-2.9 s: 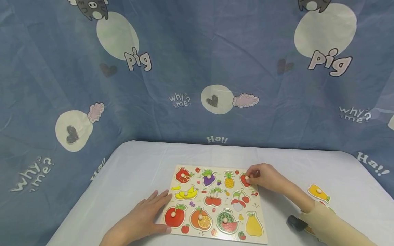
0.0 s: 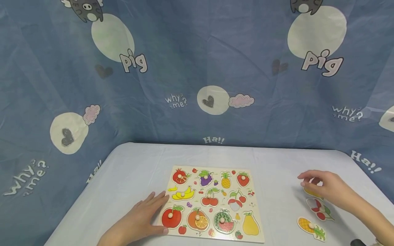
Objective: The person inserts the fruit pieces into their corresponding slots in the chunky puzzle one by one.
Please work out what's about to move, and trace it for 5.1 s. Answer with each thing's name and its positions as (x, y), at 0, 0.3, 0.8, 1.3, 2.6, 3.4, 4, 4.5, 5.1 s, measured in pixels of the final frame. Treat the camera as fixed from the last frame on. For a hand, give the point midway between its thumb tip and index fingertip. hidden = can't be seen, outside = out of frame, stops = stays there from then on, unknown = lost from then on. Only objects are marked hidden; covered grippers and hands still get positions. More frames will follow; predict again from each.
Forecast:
yellow pear puzzle piece: (313, 191) (313, 191) (313, 191) (313, 190) (302, 187) (288, 189) (277, 192) (269, 196) (262, 206)
right hand: (291, 182) (297, 186) (304, 188) (302, 188) (291, 187) (279, 190) (269, 193) (260, 196) (253, 207)

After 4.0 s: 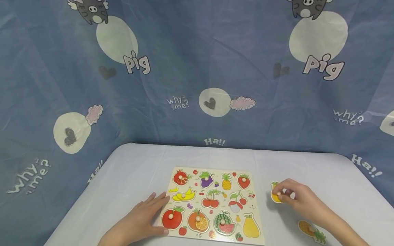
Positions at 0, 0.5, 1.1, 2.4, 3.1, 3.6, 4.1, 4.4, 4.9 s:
yellow pear puzzle piece: (278, 194) (270, 198) (262, 209) (251, 228) stops
right hand: (269, 195) (261, 199) (254, 209) (242, 227) (242, 227) (254, 222) (268, 217) (278, 215) (289, 218)

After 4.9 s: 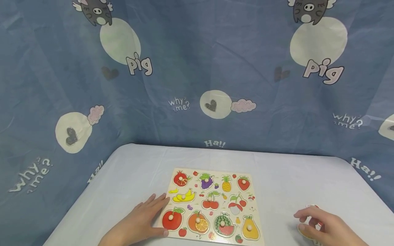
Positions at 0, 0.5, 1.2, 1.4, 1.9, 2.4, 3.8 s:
pineapple puzzle piece: (309, 232) (309, 232) (309, 233) (307, 232) (305, 232) (298, 226) (271, 201)
right hand: (289, 221) (298, 228) (299, 233) (297, 232) (295, 231) (289, 223) (262, 200)

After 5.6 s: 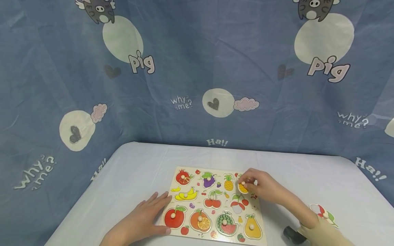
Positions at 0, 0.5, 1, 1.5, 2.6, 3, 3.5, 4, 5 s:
pineapple puzzle piece: (243, 184) (238, 183) (233, 183) (229, 182) stops
right hand: (235, 184) (230, 182) (226, 181) (222, 181) (224, 179) (229, 179) (237, 184) (250, 186) (282, 195)

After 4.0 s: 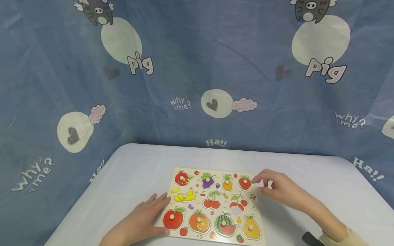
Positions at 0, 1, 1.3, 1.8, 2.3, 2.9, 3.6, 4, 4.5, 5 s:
red and white lychee puzzle piece: (322, 215) (322, 215) (322, 215) (322, 215) (322, 215) (321, 215) (317, 214) (310, 212) (303, 209) (295, 205)
right hand: (249, 186) (280, 196) (291, 201) (303, 206) (311, 211) (312, 214) (309, 213) (303, 211) (296, 208) (287, 204)

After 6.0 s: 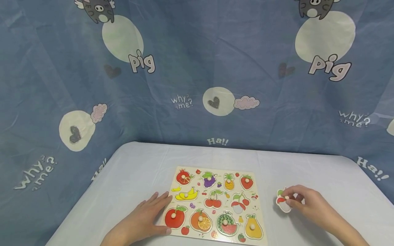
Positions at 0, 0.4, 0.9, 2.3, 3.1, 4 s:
red and white lychee puzzle piece: (286, 200) (278, 201) (271, 204) (250, 205) (241, 203) (239, 203)
right hand: (277, 199) (270, 200) (262, 201) (243, 202) (235, 201) (232, 202)

